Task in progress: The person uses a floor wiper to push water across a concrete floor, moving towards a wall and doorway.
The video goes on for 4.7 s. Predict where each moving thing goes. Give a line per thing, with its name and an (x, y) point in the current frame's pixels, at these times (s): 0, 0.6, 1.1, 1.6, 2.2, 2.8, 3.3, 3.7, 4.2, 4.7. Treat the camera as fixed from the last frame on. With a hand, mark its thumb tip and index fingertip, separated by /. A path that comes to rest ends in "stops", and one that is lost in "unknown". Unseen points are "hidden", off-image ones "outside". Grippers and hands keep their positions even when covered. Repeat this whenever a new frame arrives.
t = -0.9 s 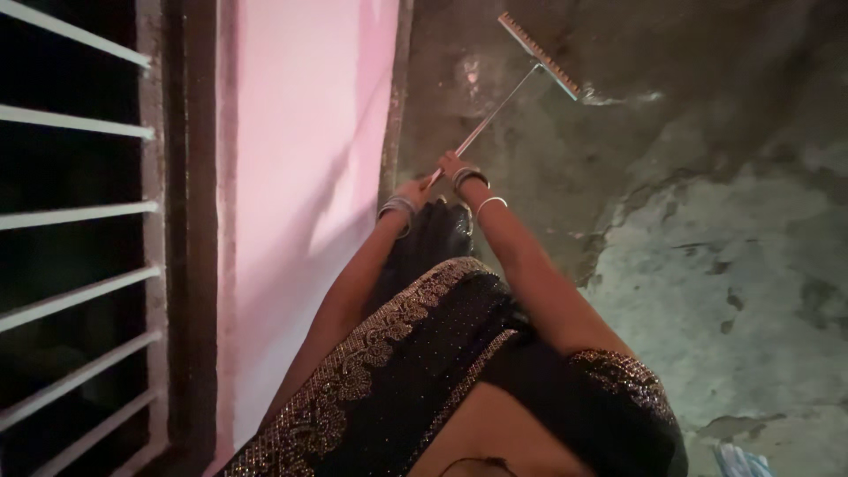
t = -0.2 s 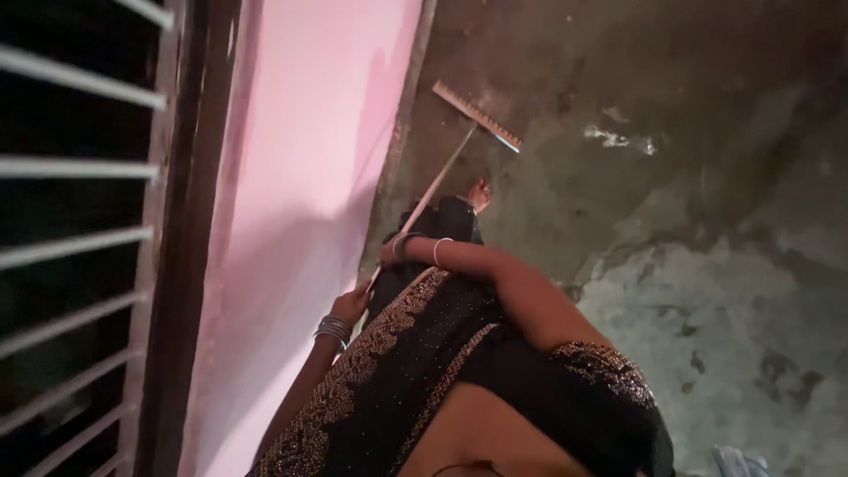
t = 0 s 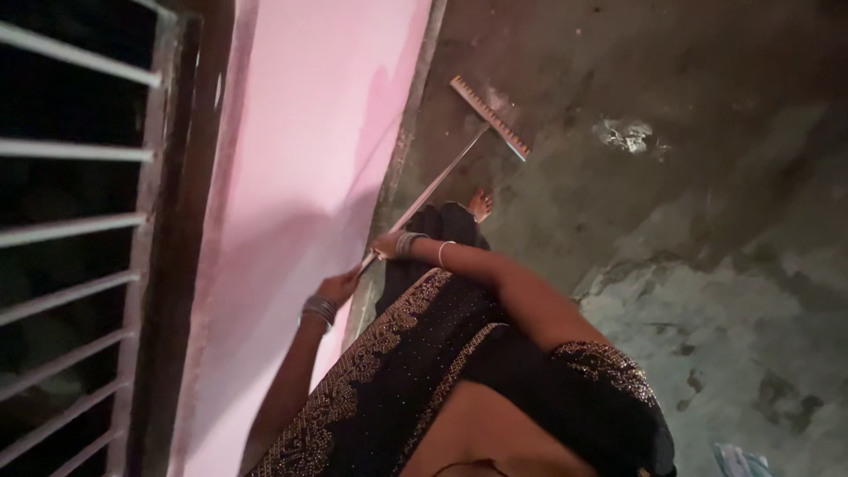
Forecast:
long-handled floor wiper: (444, 174) (519, 107) (570, 94) (534, 139) (573, 96) (603, 59) (540, 21) (529, 26) (562, 33) (681, 2)
left hand: (361, 274)/(364, 262) (427, 181)/(434, 169) (485, 146)/(480, 146) (421, 204)/(428, 193) (448, 129)/(463, 120) (513, 58)/(518, 52) (430, 20)/(429, 22) (397, 45)/(406, 32) (420, 75)/(433, 56) (556, 22)/(579, 7)
right hand: (372, 260)/(370, 255) (443, 164)/(443, 163) (487, 140)/(488, 139) (437, 191)/(437, 187) (470, 115)/(469, 109) (523, 60)/(522, 59) (441, 35)/(442, 39) (417, 45)/(417, 44) (445, 61)/(444, 63) (573, 21)/(571, 25)

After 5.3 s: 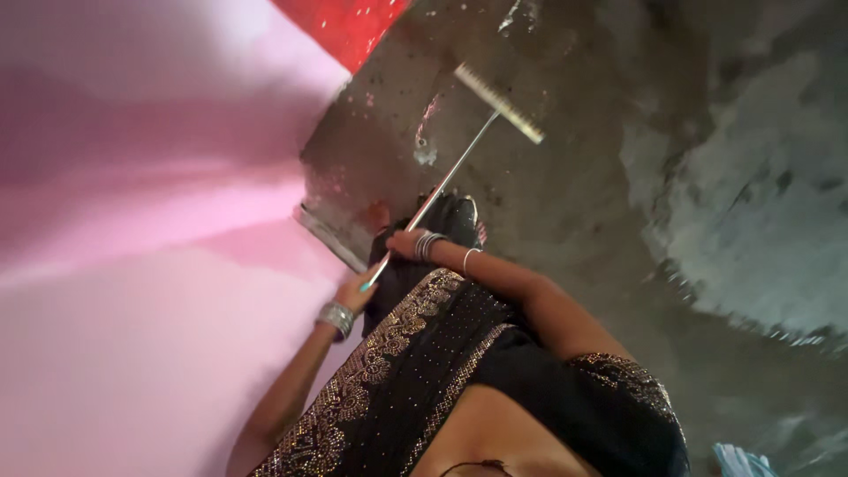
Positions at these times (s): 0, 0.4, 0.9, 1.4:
long-handled floor wiper: (456, 167) (443, 142) (483, 125) (430, 191)
left hand: (378, 284)/(383, 260) (345, 224)/(346, 218) (399, 188)/(408, 172) (287, 224)/(300, 212)
right hand: (391, 250)/(393, 249) (362, 200)/(357, 195) (410, 170)/(418, 161) (314, 216)/(316, 208)

